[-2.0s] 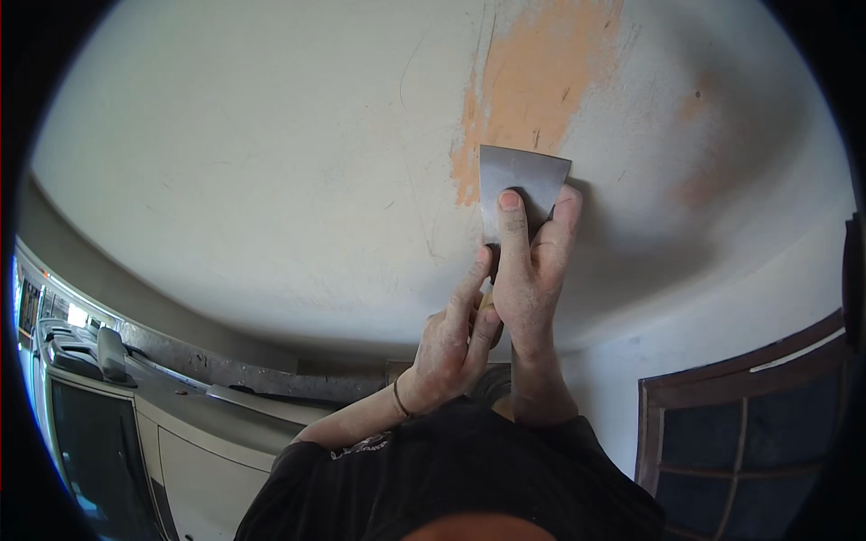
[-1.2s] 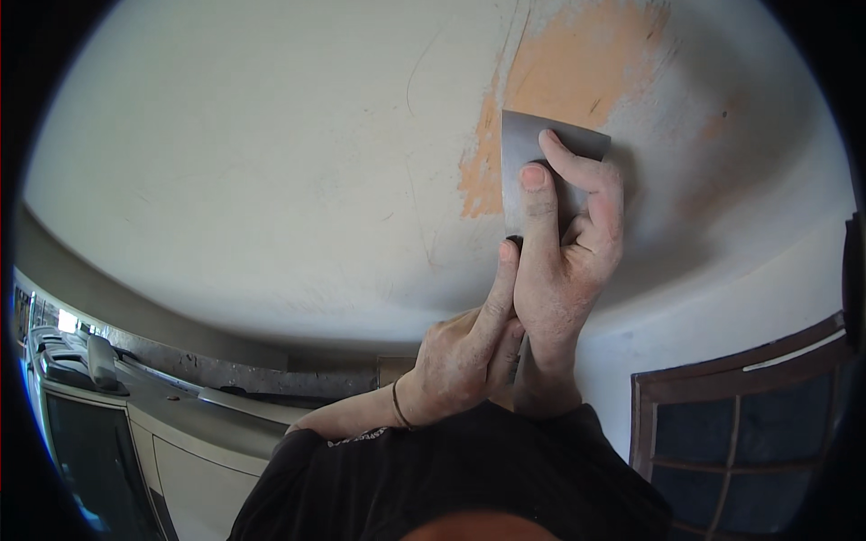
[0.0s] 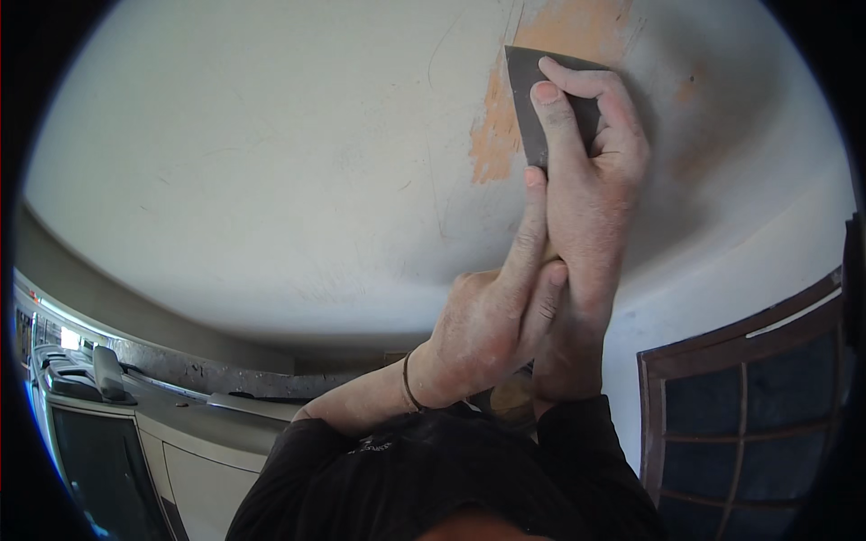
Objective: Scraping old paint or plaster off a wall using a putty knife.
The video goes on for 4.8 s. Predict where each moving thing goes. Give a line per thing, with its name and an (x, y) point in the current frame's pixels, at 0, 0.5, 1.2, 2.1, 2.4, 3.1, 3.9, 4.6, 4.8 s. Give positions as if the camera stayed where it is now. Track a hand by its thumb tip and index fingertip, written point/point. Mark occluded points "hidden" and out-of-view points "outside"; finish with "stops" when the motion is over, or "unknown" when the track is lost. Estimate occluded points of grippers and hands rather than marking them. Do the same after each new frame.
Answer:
metal putty knife with wooden handle: (545, 130) (538, 135) (535, 123) (549, 125) (552, 122) (549, 113) (559, 89) (550, 104) (567, 66)
left hand: (555, 280)/(533, 195) (541, 263)/(511, 180) (532, 244)/(506, 162) (553, 250)/(529, 165) (554, 252)/(531, 163) (548, 243)/(520, 161) (563, 237)/(533, 142) (564, 237)/(533, 144) (574, 217)/(542, 124)
right hand: (546, 89)/(542, 78) (543, 91)/(541, 85) (540, 79)/(540, 78) (556, 78)/(554, 80) (559, 78)/(558, 78) (558, 68)/(554, 67) (574, 45)/(565, 42) (568, 49)/(562, 50) (569, 20)/(567, 23)

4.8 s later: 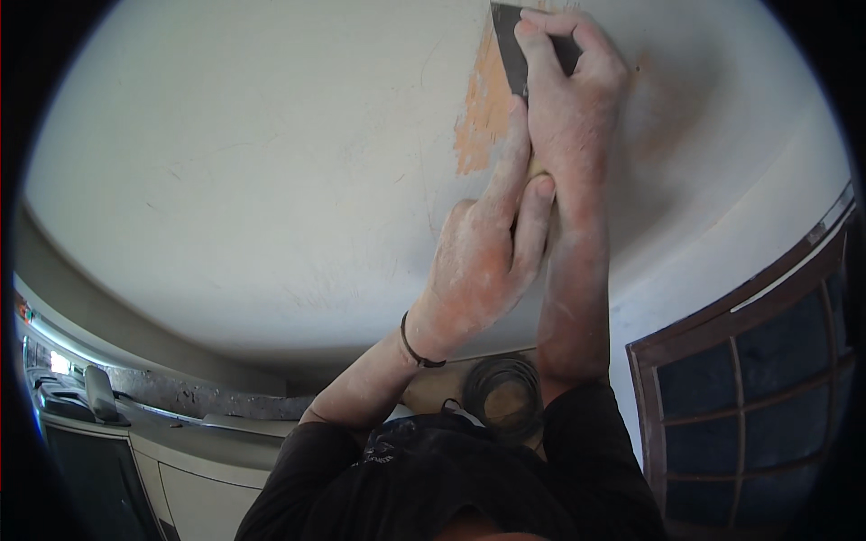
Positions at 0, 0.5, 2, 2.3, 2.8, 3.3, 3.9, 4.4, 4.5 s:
metal putty knife with wooden handle: (528, 68) (514, 109) (516, 76) (516, 68) (513, 83) (505, 102) (515, 93) (503, 102) (507, 78)
left hand: (543, 192)/(510, 119) (530, 219)/(501, 149) (520, 187)/(493, 107) (518, 181)/(490, 106) (521, 188)/(491, 111) (516, 201)/(485, 125) (523, 187)/(492, 110) (515, 195)/(485, 119) (517, 177)/(487, 106)
right hand: (528, 30)/(526, 32) (517, 68)/(514, 67) (519, 41)/(517, 45) (520, 39)/(516, 41) (517, 40)/(514, 40) (509, 60)/(506, 59) (509, 47)/(512, 46) (501, 59)/(500, 55) (507, 44)/(506, 39)

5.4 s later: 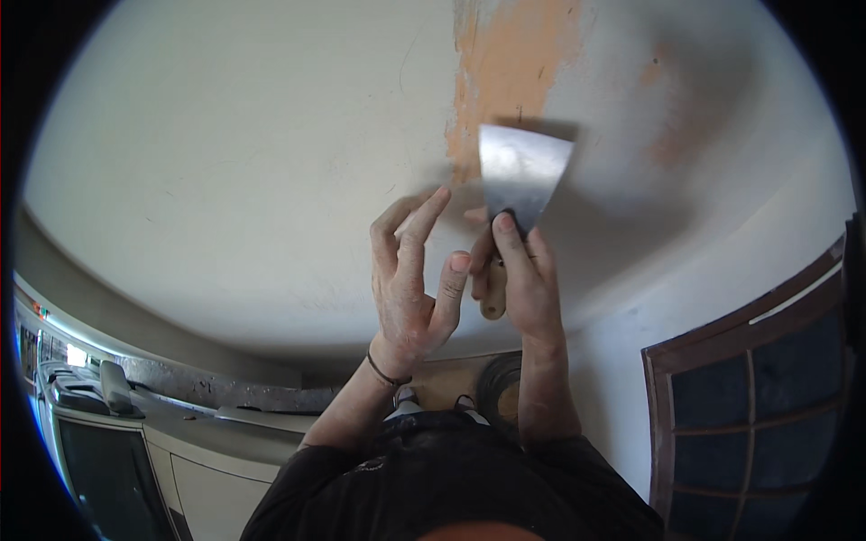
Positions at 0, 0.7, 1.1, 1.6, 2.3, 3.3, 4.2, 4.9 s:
metal putty knife with wooden handle: (513, 200) (482, 210) (482, 203) (477, 215) (481, 223) (483, 220) (480, 219) (485, 185)
left hand: (469, 255)/(438, 191) (485, 268)/(456, 199) (495, 268)/(458, 188) (493, 282)/(457, 204) (509, 280)/(468, 204) (513, 270)/(468, 194) (507, 267)/(473, 203) (505, 241)/(481, 181)
right hand: (511, 216)/(481, 214) (481, 225)/(478, 198) (475, 212)/(477, 193) (484, 211)/(498, 196) (484, 208)/(482, 213) (494, 221)/(487, 207) (498, 220)/(487, 204) (494, 222)/(493, 198)

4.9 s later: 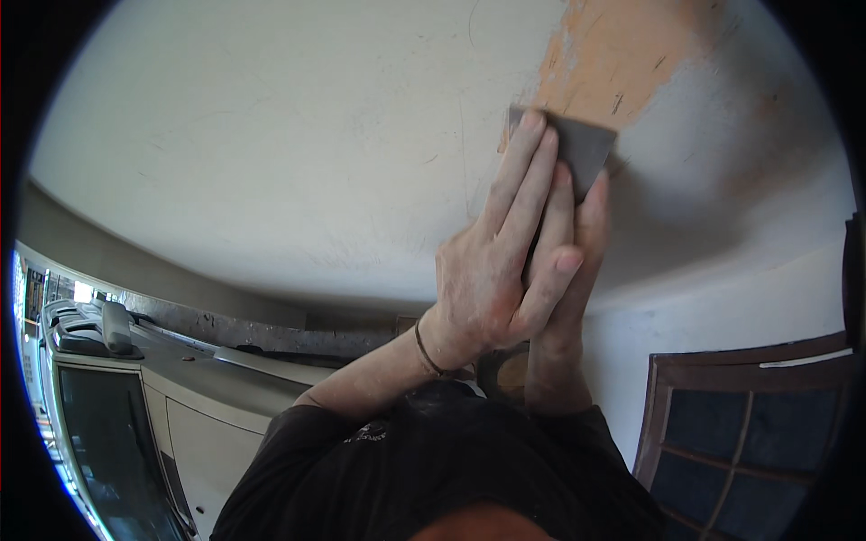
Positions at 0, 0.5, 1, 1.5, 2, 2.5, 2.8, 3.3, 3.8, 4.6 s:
metal putty knife with wooden handle: (552, 174) (552, 190) (543, 203) (603, 133) (576, 176) (572, 165) (576, 151) (574, 170) (559, 168) (585, 143)
left hand: (567, 252)/(548, 168) (573, 254)/(549, 166) (552, 246)/(544, 174) (599, 229)/(584, 127) (595, 256)/(565, 149) (588, 228)/(570, 138) (587, 224)/(571, 135) (588, 226)/(577, 138) (577, 221)/(570, 132) (588, 200)/(593, 109)
right hand: (555, 221)/(553, 188) (561, 208)/(557, 190) (557, 198)/(553, 176) (617, 189)/(609, 141) (596, 199)/(576, 182) (582, 171)/(572, 158) (577, 174)/(572, 150) (593, 190)/(592, 157) (581, 163)/(570, 152) (589, 170)/(592, 138)

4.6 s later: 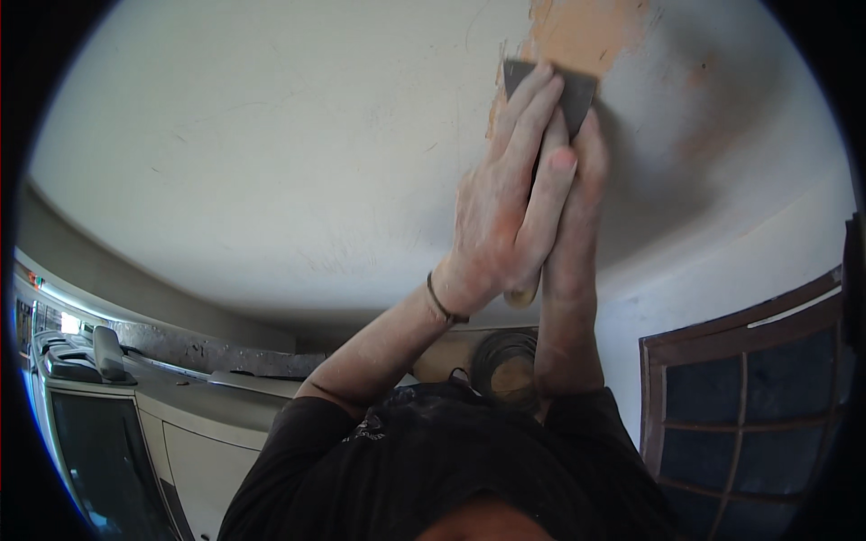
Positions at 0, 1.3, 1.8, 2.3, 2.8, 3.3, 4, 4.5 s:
metal putty knife with wooden handle: (547, 122) (546, 123) (571, 99) (561, 110) (560, 106) (563, 106) (547, 101) (549, 116)
left hand: (554, 162)/(550, 94) (565, 152)/(558, 84) (585, 127)/(574, 64) (570, 129)/(564, 69) (573, 117)/(570, 63) (573, 120)/(576, 63) (545, 110)/(553, 61) (562, 121)/(569, 68)
right hand: (552, 143)/(553, 120) (571, 118)/(570, 107) (577, 116)/(579, 102) (571, 97)/(556, 102) (570, 101)/(563, 95) (575, 102)/(576, 86) (555, 92)/(549, 89) (573, 107)/(571, 89)

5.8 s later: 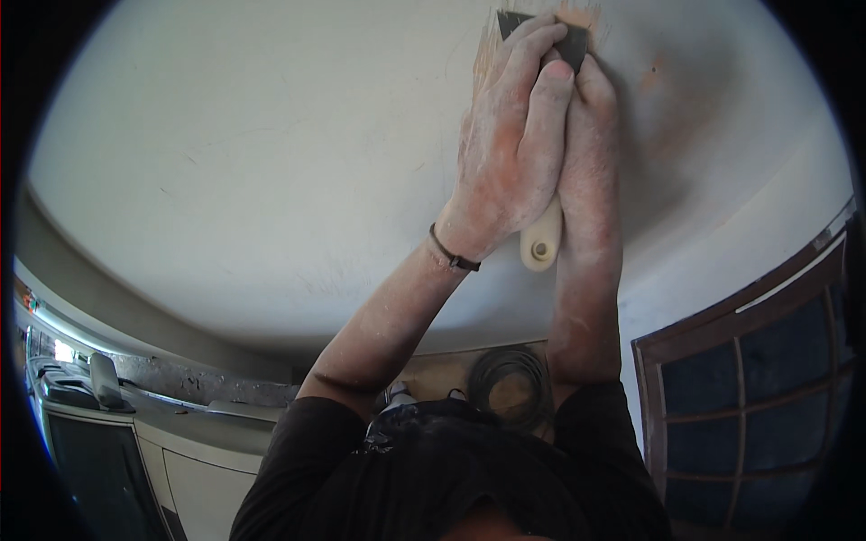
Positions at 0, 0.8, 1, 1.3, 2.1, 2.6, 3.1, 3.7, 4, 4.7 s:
metal putty knife with wooden handle: (545, 76) (542, 67) (533, 95) (542, 93) (549, 97) (547, 95) (519, 215) (477, 258) (465, 241) (424, 197)
left hand: (554, 85)/(552, 46) (556, 76)/(550, 44) (549, 85)/(551, 54) (554, 82)/(554, 50) (561, 82)/(565, 55) (559, 73)/(565, 44) (466, 168)/(443, 128) (454, 219)/(447, 188) (437, 200)/(432, 173) (387, 149)/(380, 129)
right hand: (544, 64)/(530, 71) (546, 67)/(538, 64) (545, 62)/(538, 58) (551, 62)/(539, 64) (554, 60)/(546, 66) (545, 59)/(543, 67) (526, 193)/(517, 173) (485, 251)/(470, 214) (487, 254)/(440, 216) (437, 249)/(382, 216)

